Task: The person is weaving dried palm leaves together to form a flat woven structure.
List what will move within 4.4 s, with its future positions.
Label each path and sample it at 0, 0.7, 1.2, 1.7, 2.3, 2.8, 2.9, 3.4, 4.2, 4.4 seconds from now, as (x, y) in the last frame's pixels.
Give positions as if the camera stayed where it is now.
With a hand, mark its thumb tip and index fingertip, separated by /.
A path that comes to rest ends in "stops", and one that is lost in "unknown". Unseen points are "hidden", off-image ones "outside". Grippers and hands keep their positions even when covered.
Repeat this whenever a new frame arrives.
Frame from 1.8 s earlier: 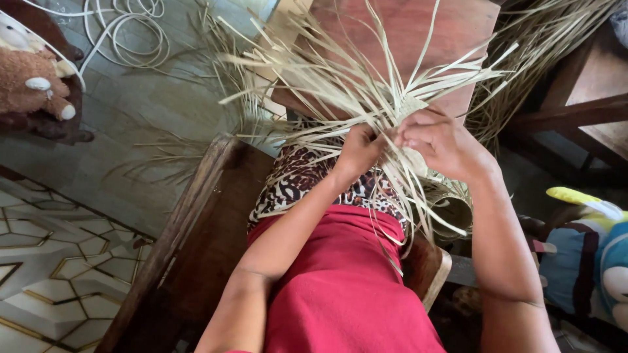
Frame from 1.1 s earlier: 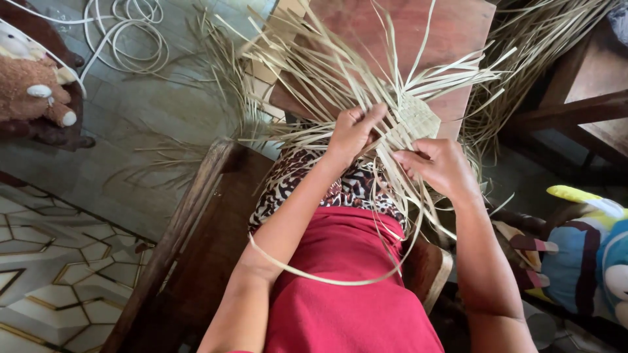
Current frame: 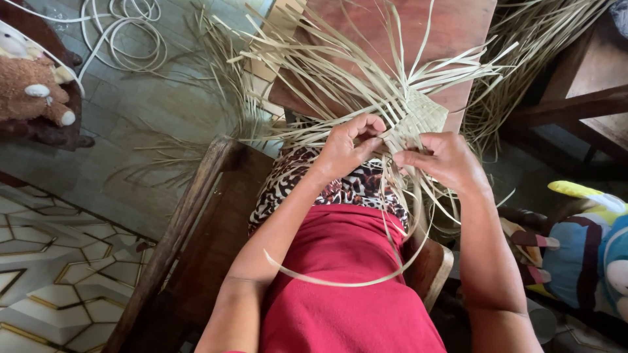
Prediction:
left hand: (384, 141)/(386, 129) (384, 139)/(386, 140) (392, 144)/(390, 150) (383, 142)/(384, 143) (375, 144)/(381, 144) (379, 144)/(383, 141) (379, 143)/(384, 142) (373, 145)/(374, 141) (380, 145)/(387, 134) (384, 140)/(388, 130)
right hand: (402, 154)/(411, 164) (401, 156)/(401, 162) (405, 175)/(410, 189) (407, 166)/(407, 179) (416, 167)/(416, 181) (419, 165)/(418, 179) (417, 165)/(418, 177) (397, 158)/(400, 161) (401, 149)/(401, 157) (403, 148)/(399, 157)

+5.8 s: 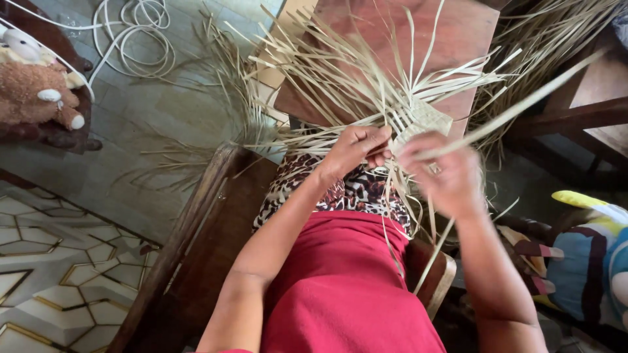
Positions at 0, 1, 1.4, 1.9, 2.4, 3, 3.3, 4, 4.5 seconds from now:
woven palm leaf piece with loose strands: (414, 122) (405, 121) (403, 120) (402, 124) (405, 119) (404, 124) (411, 141) (419, 163) (422, 146)
left hand: (388, 130)/(387, 149) (380, 147)/(378, 151) (382, 146)/(375, 155) (380, 147)/(386, 144) (380, 140)/(386, 145) (384, 147)/(385, 157) (395, 156)/(391, 167) (405, 170)/(399, 173) (397, 148)/(394, 157)
right hand: (399, 158)/(395, 161) (395, 147)/(385, 140) (379, 139)/(388, 137) (377, 131)/(393, 137) (391, 145)/(379, 147) (401, 147)/(399, 145) (418, 138)/(409, 135) (422, 155)/(422, 163) (460, 113)/(463, 131)

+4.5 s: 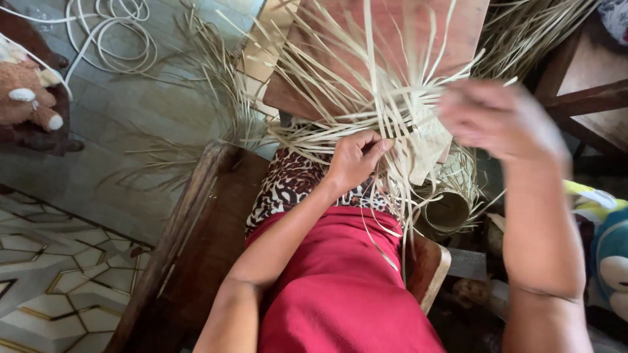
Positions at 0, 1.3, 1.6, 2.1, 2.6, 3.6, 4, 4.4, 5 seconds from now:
woven palm leaf piece with loose strands: (416, 139) (402, 146) (406, 147) (409, 105) (398, 106) (392, 105) (395, 101) (399, 104) (396, 116)
left hand: (391, 142)/(388, 151) (379, 161)/(376, 169) (374, 160)/(375, 166) (383, 132)/(387, 140) (378, 135)/(381, 143) (363, 134)/(376, 133) (360, 125)/(367, 124) (381, 121)/(385, 125) (383, 136)/(385, 141)
right hand: (456, 107)/(459, 125) (407, 143)/(401, 136) (418, 192)/(427, 134) (404, 158)/(430, 117) (398, 133)/(392, 107) (385, 149)/(380, 135) (386, 142)/(381, 130) (393, 137)/(382, 128) (381, 130)/(388, 120)

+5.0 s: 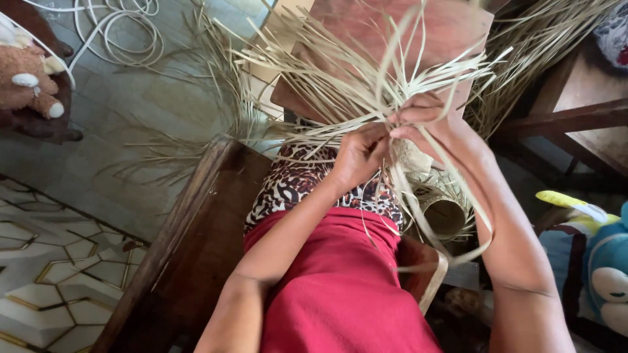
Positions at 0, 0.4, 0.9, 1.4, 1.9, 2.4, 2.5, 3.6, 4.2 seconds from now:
woven palm leaf piece with loose strands: (404, 120) (406, 118) (402, 126) (408, 133) (408, 132) (403, 145) (403, 145) (411, 144) (408, 142)
left hand: (390, 139)/(392, 144) (394, 137)/(391, 142) (393, 140)/(397, 139) (395, 155)/(396, 143) (389, 140)/(390, 151) (394, 153)/(388, 152) (394, 151)/(391, 157) (397, 151)/(387, 163) (401, 152)/(393, 159)
right hand: (390, 132)/(397, 123) (400, 132)/(394, 131) (398, 134)/(402, 132) (404, 125)/(395, 123) (404, 157)/(392, 153) (399, 132)/(402, 129) (400, 130)/(403, 128) (405, 100)/(393, 100) (398, 115)/(403, 113)

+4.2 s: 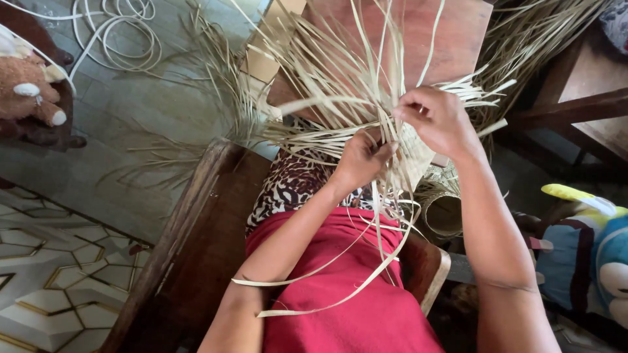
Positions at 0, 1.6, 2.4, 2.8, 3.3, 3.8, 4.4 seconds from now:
woven palm leaf piece with loose strands: (406, 142) (401, 136) (415, 102) (413, 105) (434, 36) (415, 20) (418, 64)
left hand: (400, 153)/(392, 160) (402, 136)/(395, 140) (422, 100)/(412, 87) (385, 78)/(374, 85) outside/(403, 4) (383, 24)/(370, 6) (414, 81)/(402, 86)
right hand: (396, 115)/(401, 113) (397, 134)/(398, 128) (420, 99)/(421, 90) (384, 129)/(356, 102) (371, 125)/(371, 114) (381, 148)/(392, 136) (420, 106)/(434, 87)

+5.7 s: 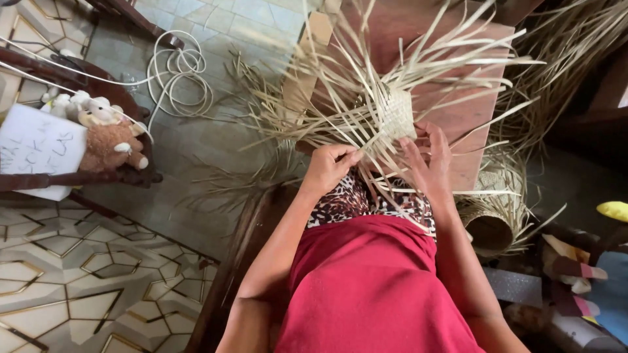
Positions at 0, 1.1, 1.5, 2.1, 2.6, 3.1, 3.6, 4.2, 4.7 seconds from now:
woven palm leaf piece with loose strands: (390, 116) (383, 114) (381, 116) (376, 120) (385, 124) stops
left hand: (360, 152)/(361, 154) (350, 156)/(352, 155) (352, 153)/(355, 153) (356, 153)/(354, 167) (363, 149)/(368, 146) (365, 149)/(370, 149) (366, 151)/(368, 148) (366, 149)/(365, 144) (363, 142)/(366, 143)
right hand: (406, 138)/(419, 125) (389, 136)/(394, 124) (388, 130)/(392, 119) (348, 153)/(351, 157) (379, 167)/(368, 168) (379, 158)/(378, 157) (370, 137)/(376, 135) (375, 147)/(375, 143) (378, 163)/(380, 157)

